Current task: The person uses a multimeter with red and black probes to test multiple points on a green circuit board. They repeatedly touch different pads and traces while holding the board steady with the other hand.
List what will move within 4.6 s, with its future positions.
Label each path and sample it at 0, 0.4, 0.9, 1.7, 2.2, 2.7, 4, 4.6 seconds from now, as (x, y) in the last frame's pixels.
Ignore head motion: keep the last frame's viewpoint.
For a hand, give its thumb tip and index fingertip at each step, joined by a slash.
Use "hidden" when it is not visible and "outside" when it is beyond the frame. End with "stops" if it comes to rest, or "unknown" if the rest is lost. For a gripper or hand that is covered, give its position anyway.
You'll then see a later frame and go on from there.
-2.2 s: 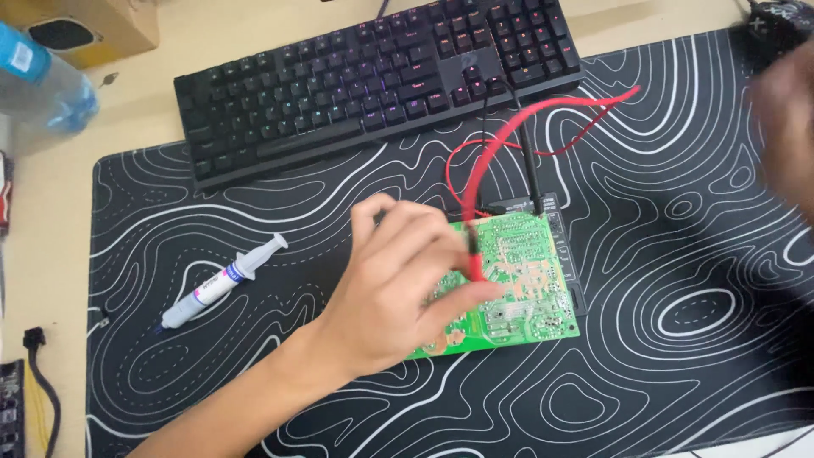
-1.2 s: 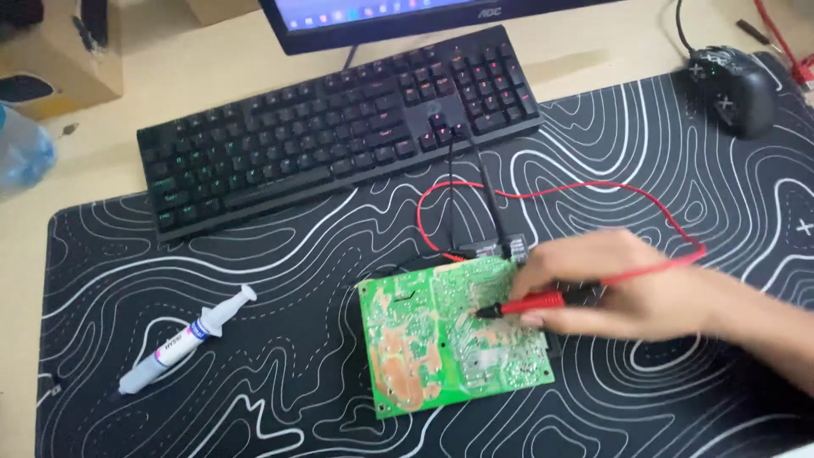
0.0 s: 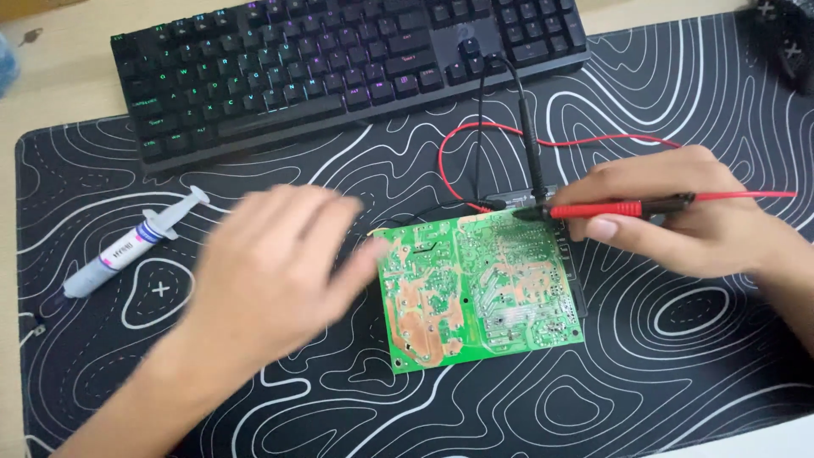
red multimeter probe: (600, 210) (586, 220) (587, 226) (585, 231) (587, 233) (591, 232) (591, 227) (543, 346)
left hand: (389, 248)/(350, 212) (416, 382)/(410, 201) (420, 379)/(416, 211) (421, 374)/(419, 212) (420, 375)/(418, 212) (419, 374)/(417, 211) (419, 371)/(417, 213) (552, 354)/(539, 289)
right hand: (584, 228)/(554, 213) (563, 237)/(529, 211) (563, 239)/(530, 218) (566, 233)/(534, 224) (554, 243)/(532, 224) (557, 240)/(533, 224) (559, 239)/(537, 224) (542, 335)/(513, 320)

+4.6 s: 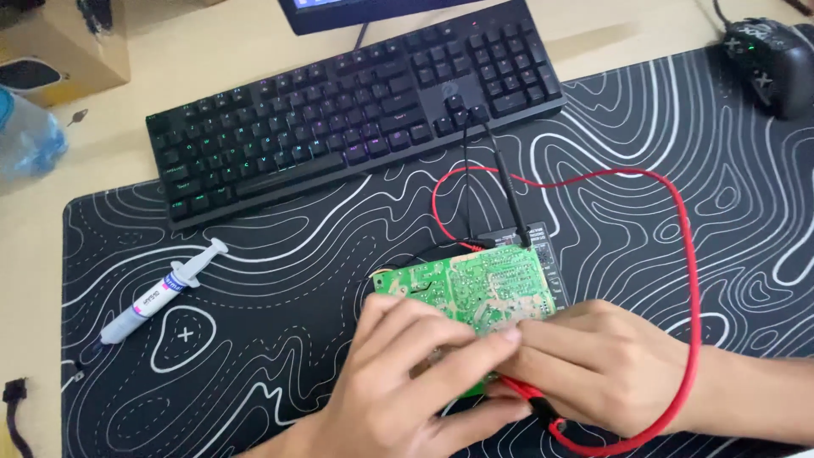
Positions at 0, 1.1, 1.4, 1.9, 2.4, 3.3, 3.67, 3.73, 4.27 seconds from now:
red multimeter probe: (524, 391) (415, 300) (416, 301) (415, 299) (413, 300) (412, 299) (411, 293) (412, 291) (417, 287)
black computer mouse: (771, 66) (763, 43) (761, 44) (757, 44) (756, 45) (755, 42) (748, 44) (744, 46) (737, 44)
left hand: (530, 400)/(513, 336) (401, 306)/(400, 285) (402, 307)/(401, 286) (402, 307)/(399, 287) (399, 306)/(399, 285) (398, 306)/(397, 285) (401, 299)/(398, 283) (403, 298)/(400, 285) (410, 293)/(407, 280)
right hand: (524, 379)/(499, 363) (736, 54)/(758, 7) (738, 55)/(751, 17) (735, 54)/(747, 16) (734, 55)/(749, 15) (728, 52)/(753, 11) (718, 50)/(744, 15) (716, 51)/(743, 15) (713, 50)/(737, 13)

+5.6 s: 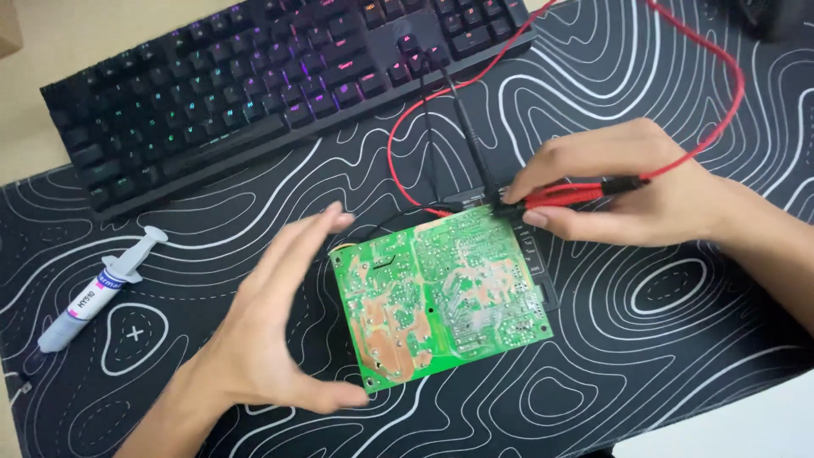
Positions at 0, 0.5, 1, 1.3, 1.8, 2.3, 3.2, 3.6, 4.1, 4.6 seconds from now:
red multimeter probe: (570, 195) (551, 247) (546, 251) (548, 249) (556, 244) (564, 255) (575, 253) (585, 254) (591, 254) (585, 247)
left hand: (365, 396)/(335, 208) (400, 400)/(372, 232) (401, 393)/(375, 231) (399, 390)/(374, 229) (401, 390)/(376, 226) (397, 392)/(372, 226) stops
right hand: (529, 224)/(510, 204) (505, 252)/(488, 230) (499, 254)/(483, 231) (505, 251)/(485, 230) (514, 246)/(493, 227) (522, 250)/(499, 234) (535, 234)/(516, 232) (545, 220)/(524, 232) (549, 217)/(529, 231) (548, 207)/(526, 221)

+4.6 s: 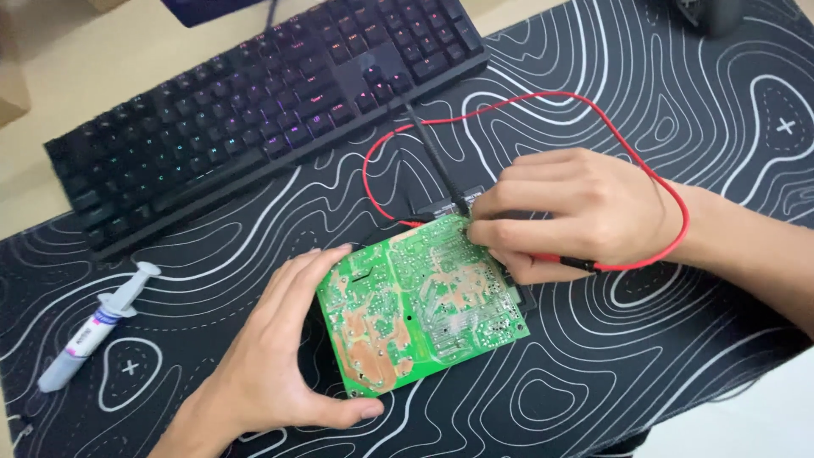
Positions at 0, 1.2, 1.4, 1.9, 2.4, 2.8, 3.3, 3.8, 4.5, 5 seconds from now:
red multimeter probe: (537, 254) (510, 242) (497, 249) (500, 248) (499, 247) (503, 245) (507, 244) (510, 240) (512, 235) (518, 234)
right hand: (499, 220)/(481, 235) (474, 248)/(452, 234) (472, 259)/(445, 243) (475, 252)/(451, 241) (477, 250)/(452, 240) (482, 244)/(459, 239) (483, 245)/(459, 239) (487, 243)/(462, 237) (487, 233)/(461, 234) (490, 235)/(467, 238)

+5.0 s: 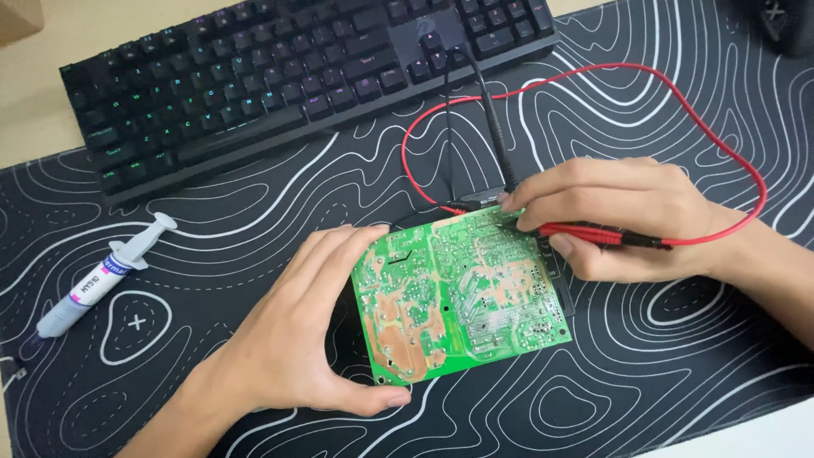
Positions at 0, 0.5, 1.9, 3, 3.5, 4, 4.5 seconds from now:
red multimeter probe: (584, 233) (591, 237) (604, 246) (613, 243) (591, 269) (573, 271) (574, 276)
right hand: (551, 229)/(523, 230) (558, 226)/(531, 235) (565, 226)/(537, 241) (577, 225)/(551, 238) (558, 246)/(529, 256) (534, 256)/(513, 260) (534, 259)/(512, 259)

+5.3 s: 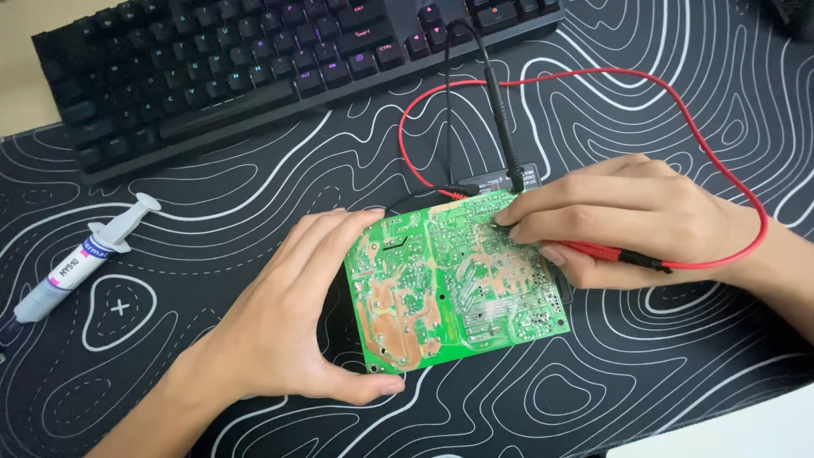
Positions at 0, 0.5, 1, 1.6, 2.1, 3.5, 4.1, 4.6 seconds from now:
red multimeter probe: (584, 248) (591, 245) (594, 245) (604, 242) (609, 244) (578, 262) (585, 261) (592, 260)
right hand: (544, 243)/(520, 233) (549, 241)/(527, 230) (552, 234)/(530, 229) (562, 227)/(538, 229) (576, 217)/(547, 232) (536, 252)/(511, 244) (540, 250)/(517, 246) (545, 244)/(522, 244)

